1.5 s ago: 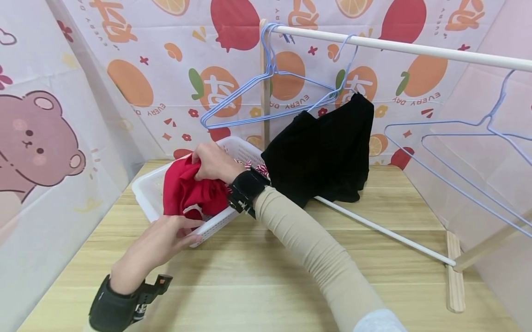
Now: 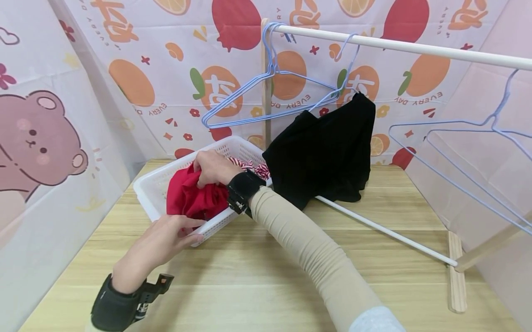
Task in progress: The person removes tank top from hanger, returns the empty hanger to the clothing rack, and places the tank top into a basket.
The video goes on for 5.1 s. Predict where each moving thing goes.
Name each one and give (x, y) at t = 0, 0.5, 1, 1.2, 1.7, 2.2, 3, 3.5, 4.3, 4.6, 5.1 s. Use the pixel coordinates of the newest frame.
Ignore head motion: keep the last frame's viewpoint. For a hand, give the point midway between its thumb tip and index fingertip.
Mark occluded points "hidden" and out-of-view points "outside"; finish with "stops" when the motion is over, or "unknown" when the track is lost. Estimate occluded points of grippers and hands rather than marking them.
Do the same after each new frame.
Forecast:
right hand: (179, 181) (180, 184) (181, 189) (181, 190) (182, 195) (184, 199) (185, 202) (183, 205) (175, 195) (173, 197) (179, 200)

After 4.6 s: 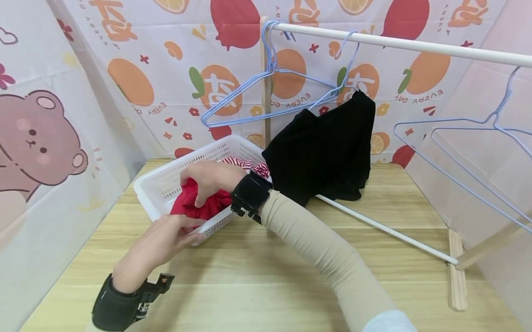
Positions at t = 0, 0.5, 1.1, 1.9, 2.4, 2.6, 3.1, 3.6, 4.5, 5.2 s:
right hand: (173, 197) (179, 200) (202, 210) (250, 199) (283, 168) (295, 154) (321, 114) (327, 99) (328, 92) (328, 91)

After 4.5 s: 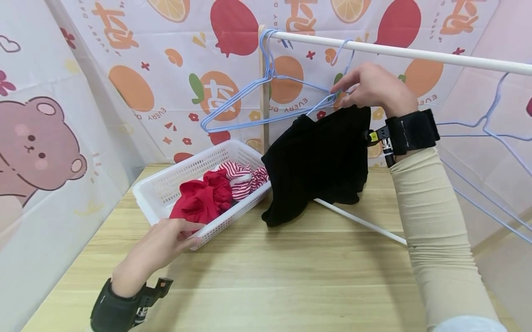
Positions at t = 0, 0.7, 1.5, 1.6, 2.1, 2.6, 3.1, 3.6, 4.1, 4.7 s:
black tank top: (317, 159) (321, 160) (313, 150) (314, 147) (315, 155) (314, 164) (311, 173) (306, 187) (303, 197) (305, 201)
blue wire hanger: (332, 98) (337, 97) (333, 82) (332, 79) (330, 94) (330, 109) (327, 126) (325, 147) (326, 168) (327, 177)
right hand: (325, 97) (325, 96) (320, 75) (321, 73) (322, 89) (322, 105) (315, 118) (315, 142) (318, 162) (319, 171)

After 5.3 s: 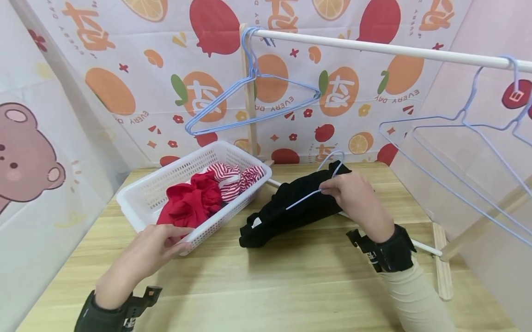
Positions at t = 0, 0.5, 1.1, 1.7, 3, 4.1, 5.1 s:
left hand: (179, 244) (179, 245) (179, 245) (179, 244) (226, 223) (266, 219) (265, 216)
right hand: (308, 190) (311, 193) (312, 193) (312, 193) (314, 194) (313, 194) (319, 191)

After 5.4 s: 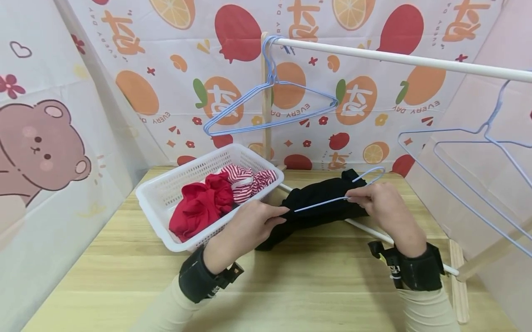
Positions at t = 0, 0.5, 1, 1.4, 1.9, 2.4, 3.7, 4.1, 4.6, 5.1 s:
blue wire hanger: (337, 199) (339, 198) (338, 198) (337, 198) (338, 196) (341, 196) (344, 193) (338, 194) (334, 200) (329, 208)
left hand: (273, 218) (270, 216) (267, 213) (267, 213) (266, 213) (263, 214) (256, 213) (261, 214) (262, 218) (261, 220)
right hand: (337, 197) (340, 196) (339, 195) (340, 195) (341, 195) (345, 195) (352, 193) (346, 193) (343, 195) (340, 202)

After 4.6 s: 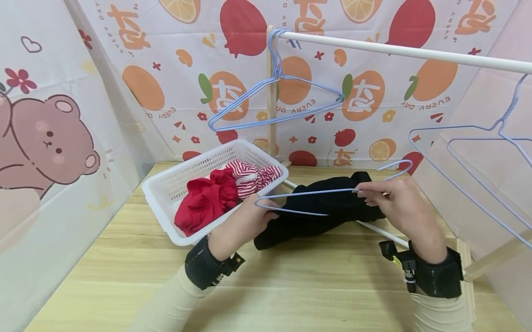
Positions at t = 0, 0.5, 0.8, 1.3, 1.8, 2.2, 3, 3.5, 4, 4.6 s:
blue wire hanger: (338, 197) (333, 205) (334, 199) (343, 184) (354, 177) (367, 174) (343, 195) (341, 198) (341, 198) (345, 183)
left hand: (265, 214) (264, 216) (266, 220) (265, 222) (261, 221) stops
right hand: (347, 193) (344, 199) (349, 194) (361, 180) (371, 176) (383, 171) (349, 185) (350, 185) (347, 185) (351, 167)

